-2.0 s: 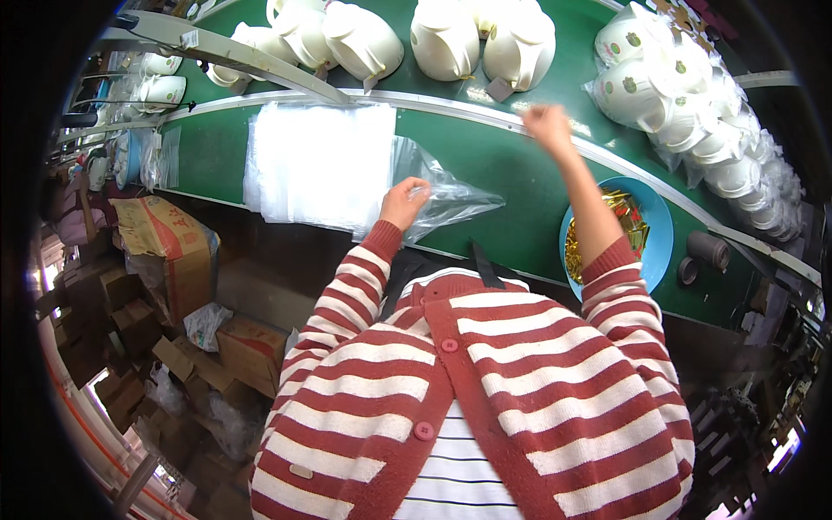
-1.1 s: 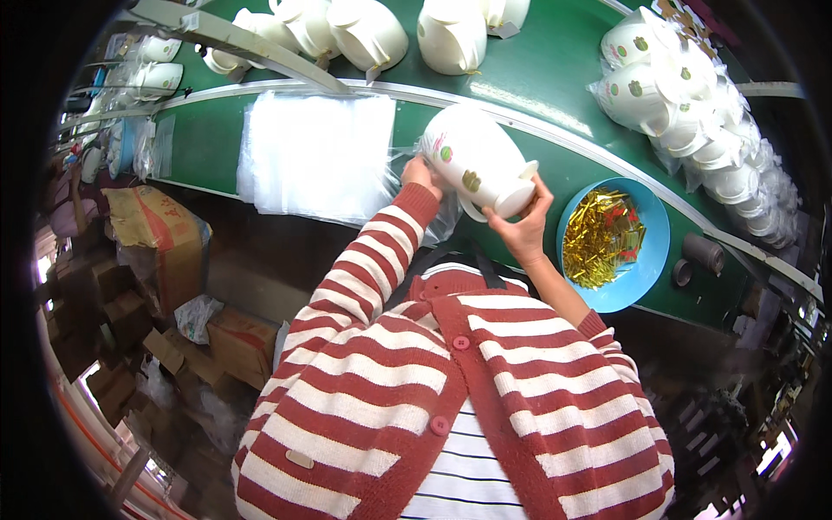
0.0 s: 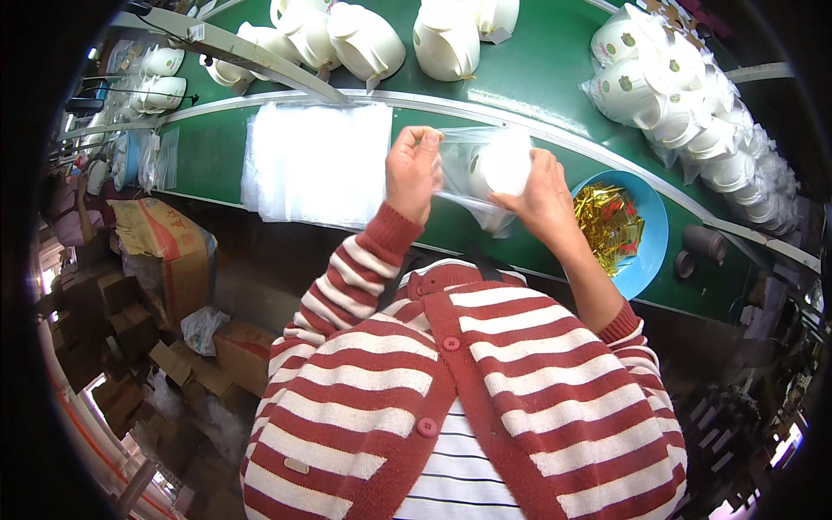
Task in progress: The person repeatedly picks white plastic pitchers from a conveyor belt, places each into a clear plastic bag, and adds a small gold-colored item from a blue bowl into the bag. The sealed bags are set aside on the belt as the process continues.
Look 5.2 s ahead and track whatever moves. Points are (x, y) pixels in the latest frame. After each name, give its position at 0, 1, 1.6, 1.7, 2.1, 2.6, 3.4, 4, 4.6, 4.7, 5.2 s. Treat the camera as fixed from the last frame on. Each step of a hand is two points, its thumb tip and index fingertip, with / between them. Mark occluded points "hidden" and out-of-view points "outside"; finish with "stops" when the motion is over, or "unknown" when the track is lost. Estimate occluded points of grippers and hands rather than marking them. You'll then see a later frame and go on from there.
white plastic pitcher: (502, 166) (487, 181) (481, 182) (469, 182) (472, 183) (472, 202) (467, 190) (465, 189) (461, 192) (457, 189) (461, 181)
clear plastic bag: (478, 172) (484, 183) (462, 171) (468, 178) (472, 181) (470, 197) (464, 191) (462, 190) (456, 189) (452, 186) (460, 179)
gold twist tie: hidden hidden hidden hidden hidden hidden hidden hidden (463, 177) (456, 190) (462, 200)
left hand: (432, 134)/(436, 139) (396, 186)/(402, 180) (481, 184)/(491, 182) (458, 194)/(465, 164) (489, 204)/(484, 171) (470, 232)/(474, 232) (469, 201)/(461, 197) (455, 209)/(450, 197) (440, 207)/(455, 201) (441, 209)/(454, 204) (453, 194)/(450, 190)
right hand: (501, 199)/(532, 154) (573, 181)/(573, 171) (490, 194)/(483, 170) (488, 191)/(482, 177) (497, 195)/(494, 181) (452, 153)/(440, 147) (592, 208)/(599, 205) (617, 195)/(616, 193) (475, 174)/(480, 174) (466, 192)/(469, 188) (466, 221)/(465, 211)

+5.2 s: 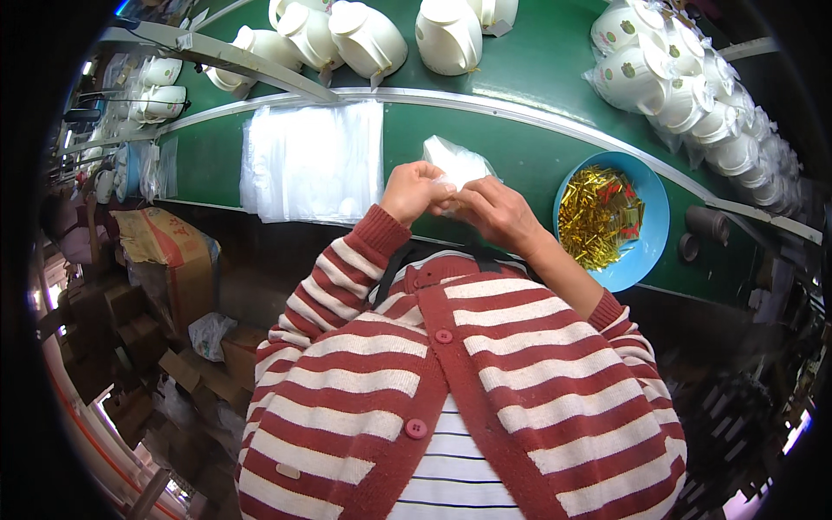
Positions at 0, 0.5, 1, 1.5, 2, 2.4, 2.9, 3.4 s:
white plastic pitcher: (458, 172) (456, 173) (455, 174) (460, 173) (479, 180) (606, 57) (584, 28) (584, 28)
clear plastic bag: (456, 170) (452, 172) (451, 171) (457, 171) (473, 173) (598, 49) (578, 29) (578, 29)
clear plastic bag: hidden hidden hidden hidden hidden (319, 156) (321, 162) (407, 178)
left hand: (449, 185)/(446, 181) (458, 204)/(460, 198) (457, 200)/(456, 195) (454, 194)/(449, 191) (417, 196)/(405, 178) (354, 168)/(346, 167) (358, 166)/(363, 165) (372, 185)/(381, 179)
right hand: (463, 211)/(461, 200) (472, 195)/(469, 204) (471, 197)/(474, 192) (464, 212)/(470, 209) (475, 137)/(475, 125) (613, 17)/(607, 7) (578, 8)/(580, 2) (448, 163)/(457, 164)

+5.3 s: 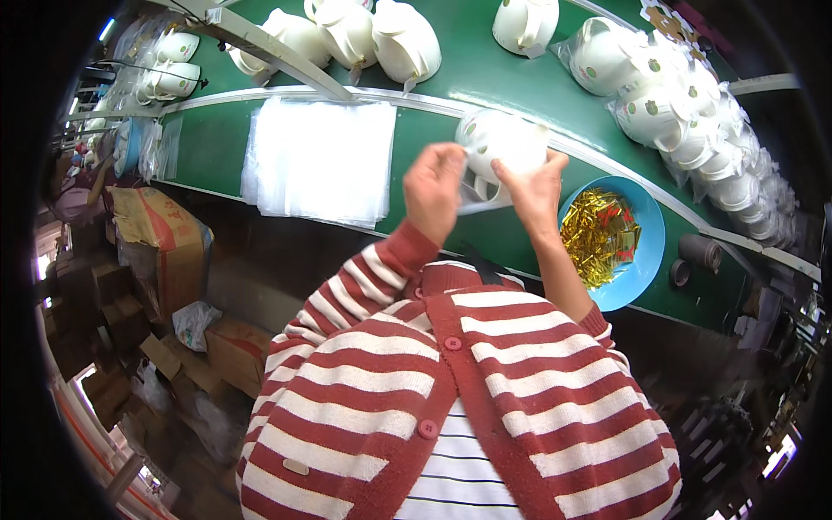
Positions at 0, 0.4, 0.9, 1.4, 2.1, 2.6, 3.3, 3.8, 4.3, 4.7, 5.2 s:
white plastic pitcher: (502, 151) (478, 198) (484, 193) (474, 194) (487, 236) (487, 184) (479, 210) (473, 208) (463, 207) stops
clear plastic bag: (491, 164) (482, 195) (499, 197) (477, 190) (491, 233) (489, 186) (486, 205) (477, 204) (464, 201) (462, 200) (471, 200)
gold twist tie: hidden hidden hidden hidden hidden hidden hidden (605, 207) (478, 206) stops
left hand: (460, 156)/(465, 158) (434, 170)/(445, 158) (472, 191)/(485, 173) (472, 221)/(474, 170) (470, 252)/(483, 254) (477, 183)/(478, 182) (479, 215)/(480, 205) (471, 231)/(473, 216) (461, 228)/(477, 219) (465, 216)/(464, 209) (462, 198)/(458, 203)
right hand: (503, 162)/(542, 155) (559, 183)/(561, 179) (539, 236)/(545, 163) (489, 201)/(486, 191) (409, 215)/(414, 215) (492, 229)/(496, 244) (571, 218)/(578, 220) (610, 205)/(613, 201) (479, 208)/(479, 196) (478, 212)/(478, 200) (474, 229)/(467, 219)

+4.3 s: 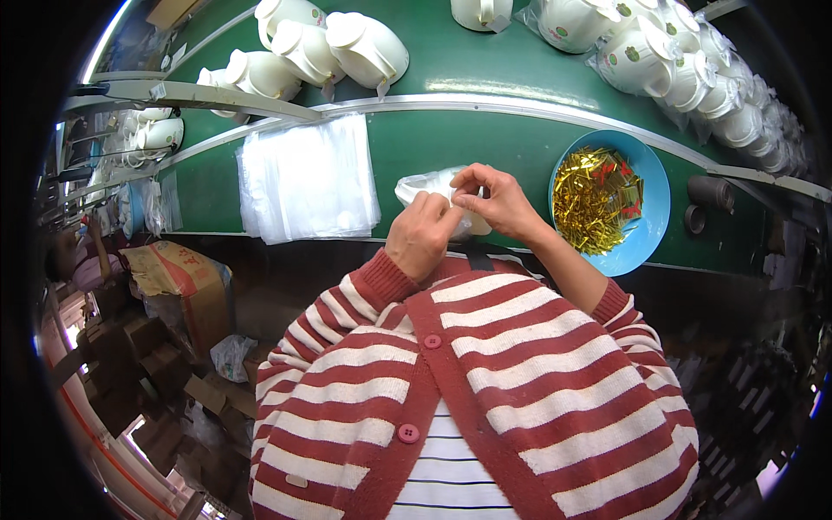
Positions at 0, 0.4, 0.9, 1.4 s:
left hand: (444, 222)/(456, 210) (446, 209)/(444, 202) (442, 191)/(440, 197) (441, 195)/(446, 195)
right hand: (458, 198)/(456, 185) (458, 202)/(456, 190) (455, 220)/(445, 212) (460, 198)/(463, 195)

